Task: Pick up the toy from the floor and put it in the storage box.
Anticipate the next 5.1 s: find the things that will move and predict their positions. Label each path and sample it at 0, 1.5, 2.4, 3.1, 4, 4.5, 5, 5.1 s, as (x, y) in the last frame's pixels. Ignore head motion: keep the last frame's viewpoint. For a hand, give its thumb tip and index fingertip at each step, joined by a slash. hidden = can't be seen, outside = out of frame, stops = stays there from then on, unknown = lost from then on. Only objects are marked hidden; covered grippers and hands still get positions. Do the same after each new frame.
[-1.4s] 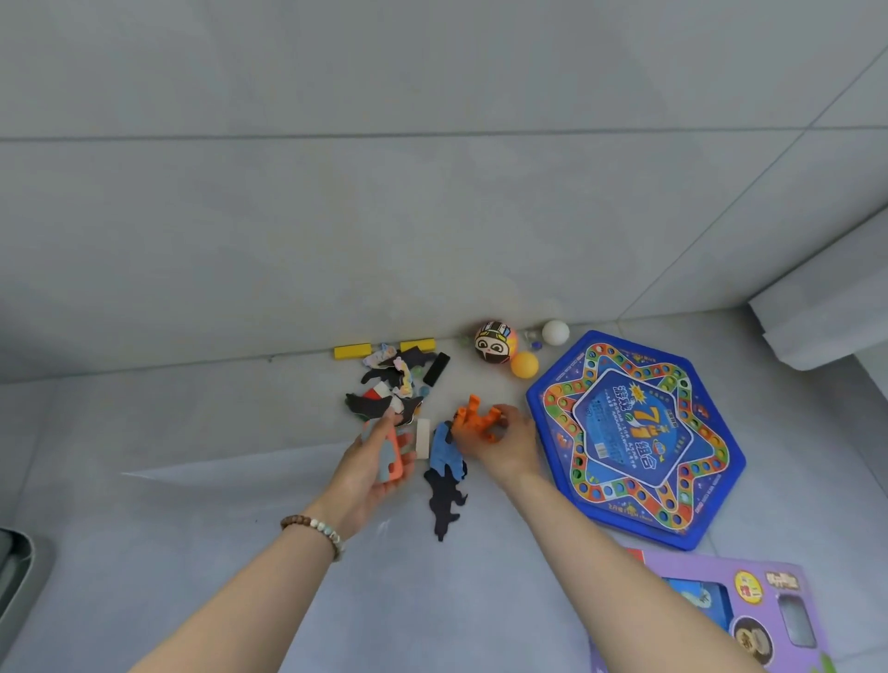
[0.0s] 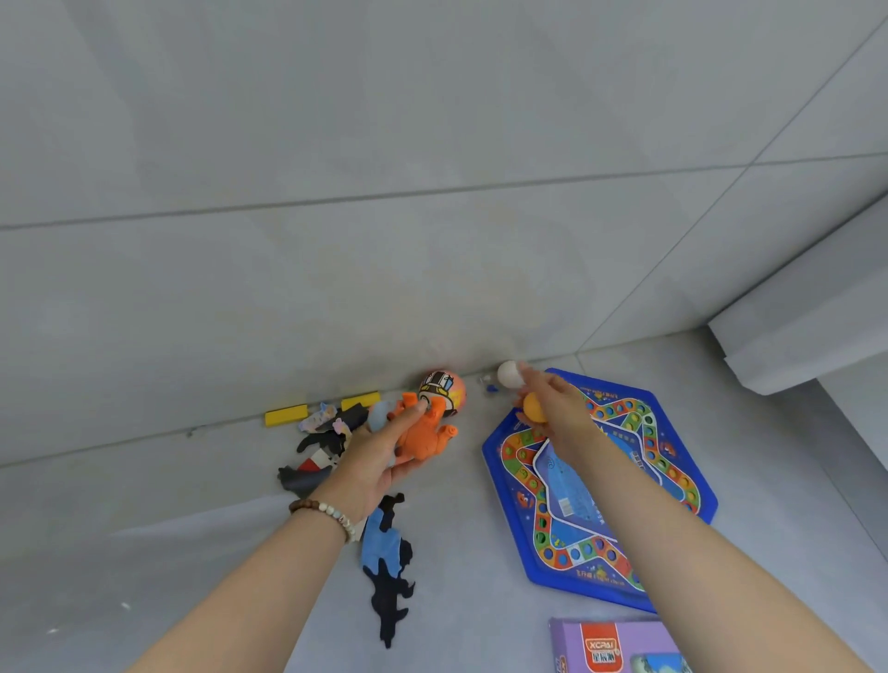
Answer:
orange toy tiger: (423, 433) (270, 346) outside outside stops
light blue and orange flat toy: (379, 416) outside hidden hidden hidden hidden hidden hidden
cartoon face ball: (441, 390) (241, 270) outside hidden hidden hidden hidden hidden
orange ping-pong ball: (534, 407) (313, 346) outside outside stops
white ping-pong ball: (511, 373) (224, 227) hidden hidden hidden hidden hidden hidden
blue and black puzzle pieces: (386, 569) (386, 569) (386, 569) (386, 569) (386, 569) (386, 595) (276, 555) (263, 559)
left hand: (425, 403)/(428, 402) (152, 315)/(187, 322) unknown
right hand: (522, 366)/(521, 379) (193, 240)/(214, 260) unknown

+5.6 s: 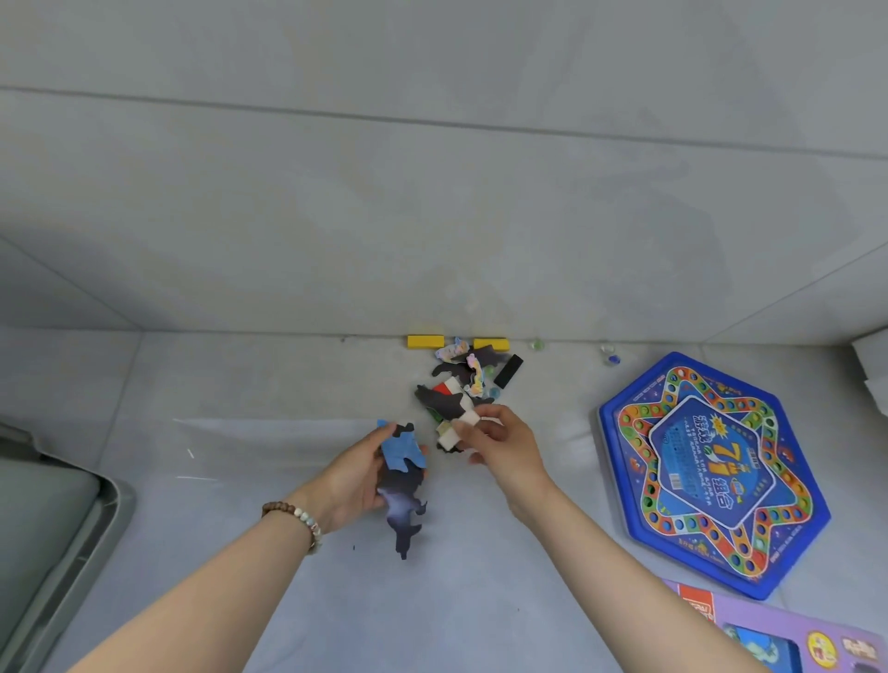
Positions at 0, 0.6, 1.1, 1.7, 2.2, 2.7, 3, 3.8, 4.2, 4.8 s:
blue and black puzzle pieces: (402, 483) (404, 433) (423, 432) (427, 424) outside hidden hidden hidden hidden hidden
white wooden block: (458, 430) (413, 407) (432, 404) (438, 395) (76, 133) hidden hidden hidden hidden hidden
large dark puzzle piece: (443, 402) (449, 406) (459, 396) (457, 382) (212, 107) hidden hidden hidden hidden hidden
red wooden block: (443, 389) (443, 389) (456, 417) (457, 410) (305, 358) (305, 358) (305, 358) (305, 358) (305, 358) (384, 370)
left hand: (396, 427)/(420, 441) (407, 389)/(410, 402) (427, 389)/(430, 400) (431, 377)/(434, 387) (38, 78)/(134, 152) unknown
right hand: (456, 424)/(466, 416) (475, 406)/(481, 412) (473, 399)/(481, 404) (471, 390)/(465, 389) (210, 123)/(215, 143) unknown

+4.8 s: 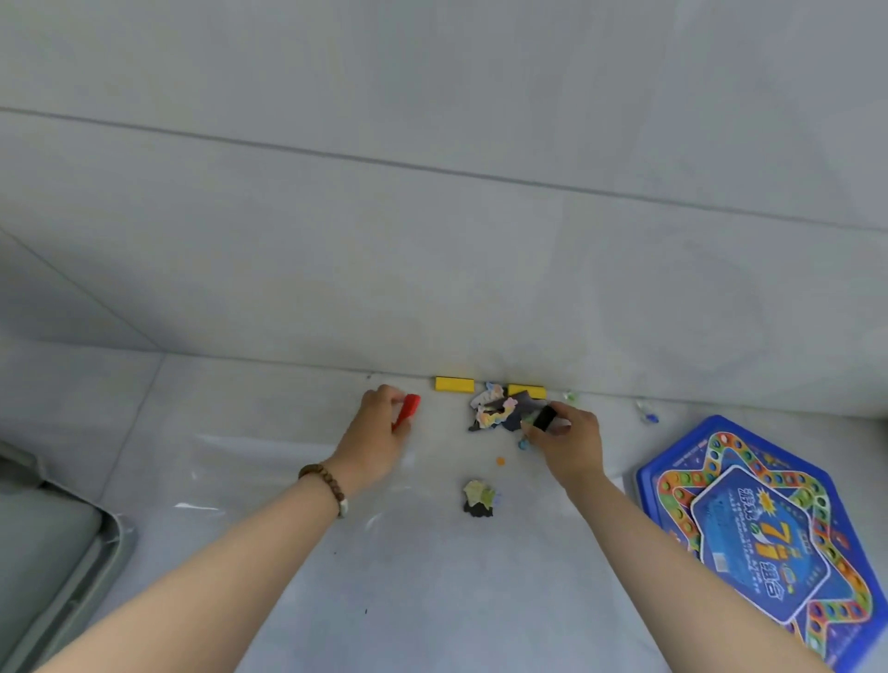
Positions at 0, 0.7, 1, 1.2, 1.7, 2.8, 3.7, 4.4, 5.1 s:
red wooden block: (408, 409) (415, 478) (418, 512) (417, 516) hidden (387, 476) hidden hidden hidden
black wooden block: (544, 418) (434, 481) (416, 505) (411, 508) (397, 513) (386, 521) (451, 461) (487, 446) (502, 462)
small green puzzle piece: (479, 493) (479, 493) (479, 493) (479, 493) (471, 495) (404, 501) hidden hidden hidden
small black puzzle piece: (479, 509) (479, 509) (479, 509) (479, 509) (479, 509) (466, 511) (461, 444) hidden hidden
left hand: (408, 414)/(401, 396) (451, 439)/(466, 441) (434, 468)/(442, 472) (443, 467)/(446, 472) (421, 464)/(427, 468) (411, 468)/(418, 465) (472, 421)/(474, 415) (522, 393)/(508, 407) (535, 415)/(526, 425)
right hand: (521, 432)/(534, 416) (503, 451)/(511, 439) (505, 484)/(505, 468) (512, 464)/(516, 463) (475, 504)/(486, 488) (466, 510)/(484, 499) (567, 417)/(561, 418) (609, 406)/(605, 410) (662, 404)/(676, 415)

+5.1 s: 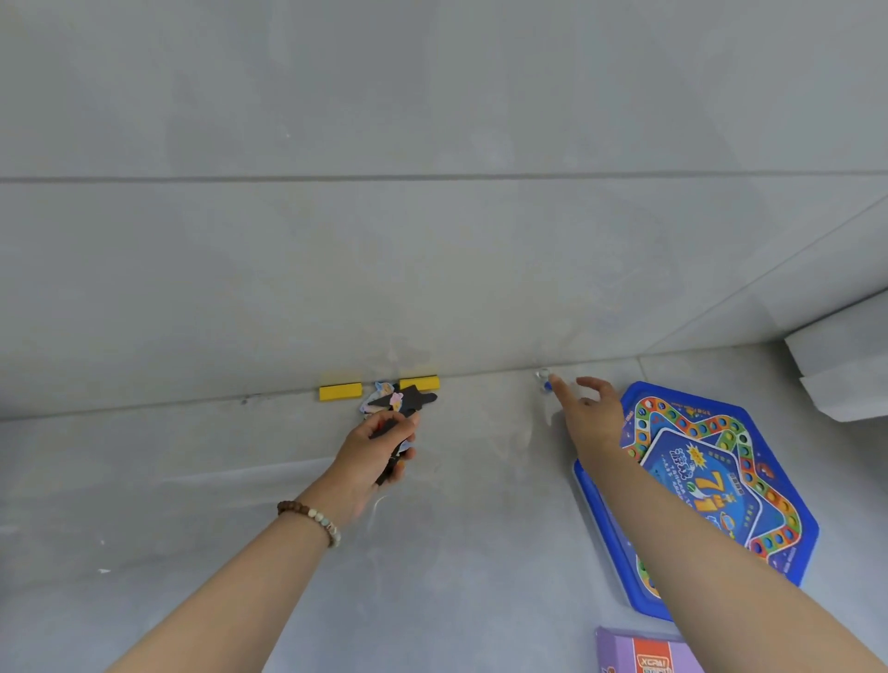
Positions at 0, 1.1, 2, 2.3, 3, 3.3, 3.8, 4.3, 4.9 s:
black wooden block: (387, 469) (362, 480) hidden hidden hidden hidden hidden hidden hidden
yellow wooden block: (340, 391) (340, 391) (340, 391) (340, 391) (340, 391) (340, 391) (340, 391) (350, 404) (353, 428)
yellow wooden block: (419, 383) (419, 383) (419, 383) (419, 383) (419, 383) (419, 383) (419, 383) (414, 402) (410, 423)
bunch of colorful and dark puzzle pieces: (397, 400) (397, 400) (397, 400) (397, 400) (397, 400) (397, 400) (397, 400) (383, 415) (382, 427)
left hand: (420, 411)/(410, 424) (396, 417)/(387, 431) unknown
right hand: (554, 372)/(572, 379) (544, 405)/(554, 412) unknown

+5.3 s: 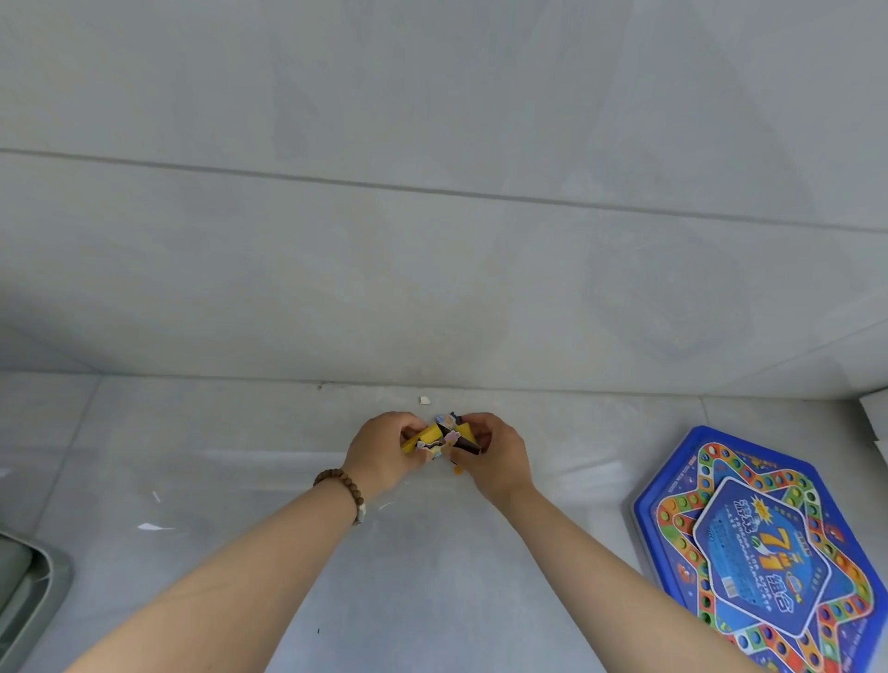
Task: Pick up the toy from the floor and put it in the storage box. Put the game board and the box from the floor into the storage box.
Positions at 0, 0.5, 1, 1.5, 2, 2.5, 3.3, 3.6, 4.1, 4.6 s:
yellow wooden block: (423, 438) (423, 432) (373, 412) hidden hidden hidden hidden hidden hidden hidden
yellow wooden block: (466, 434) (470, 427) (431, 393) outside hidden hidden hidden hidden hidden hidden
bunch of colorful and dark puzzle pieces: (445, 437) (447, 441) (407, 422) hidden hidden hidden hidden hidden hidden hidden
blue hexagonal game board: (763, 559) (763, 559) (763, 559) (763, 559) (763, 559) (763, 559) (763, 559) (777, 547) (816, 556) hidden
left hand: (431, 452)/(432, 431) (434, 454)/(434, 438) (396, 435)/(399, 423) unknown
right hand: (446, 450)/(457, 426) (447, 440)/(447, 438) (405, 410)/(399, 403) unknown

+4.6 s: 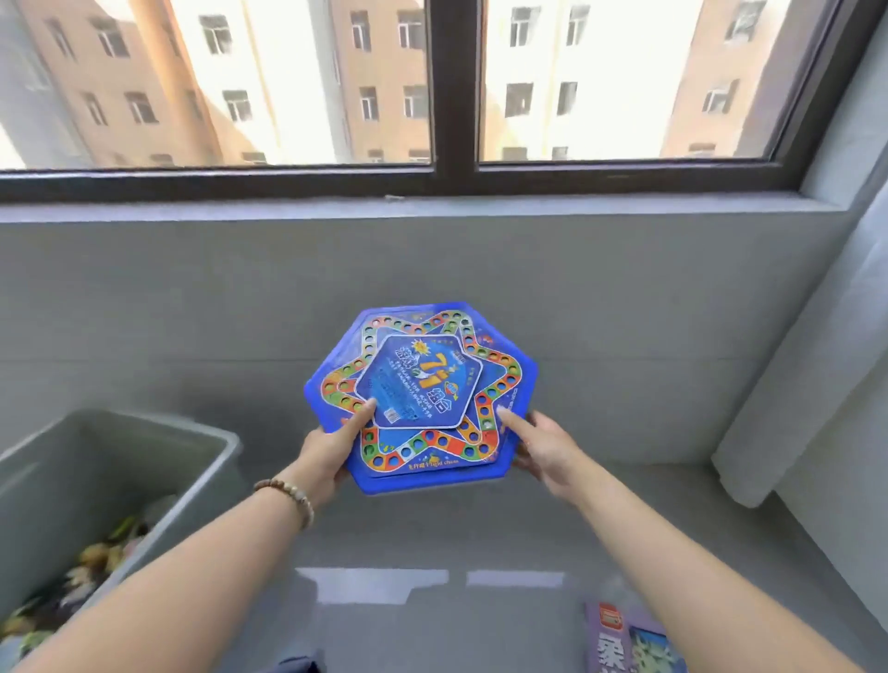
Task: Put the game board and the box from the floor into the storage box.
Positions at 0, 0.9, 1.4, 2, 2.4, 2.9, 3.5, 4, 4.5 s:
blue hexagonal game board: (422, 390) (11, 590) (46, 608) stops
purple Chinese chess box: (635, 641) (635, 641) (635, 641) (635, 641) (635, 641) outside (646, 588) (386, 417) (17, 549)
left hand: (379, 403)/(372, 414) outside outside (485, 445)/(454, 426) (624, 586)/(576, 554) (633, 646)/(583, 631) (614, 559)/(568, 539) (346, 401)/(308, 403) outside
right hand: (493, 411)/(493, 411) (107, 539)/(133, 524) (135, 478)/(172, 445) (647, 480)/(696, 458) outside outside (708, 599)/(734, 607) (439, 417)/(474, 397) (79, 511)/(132, 471)

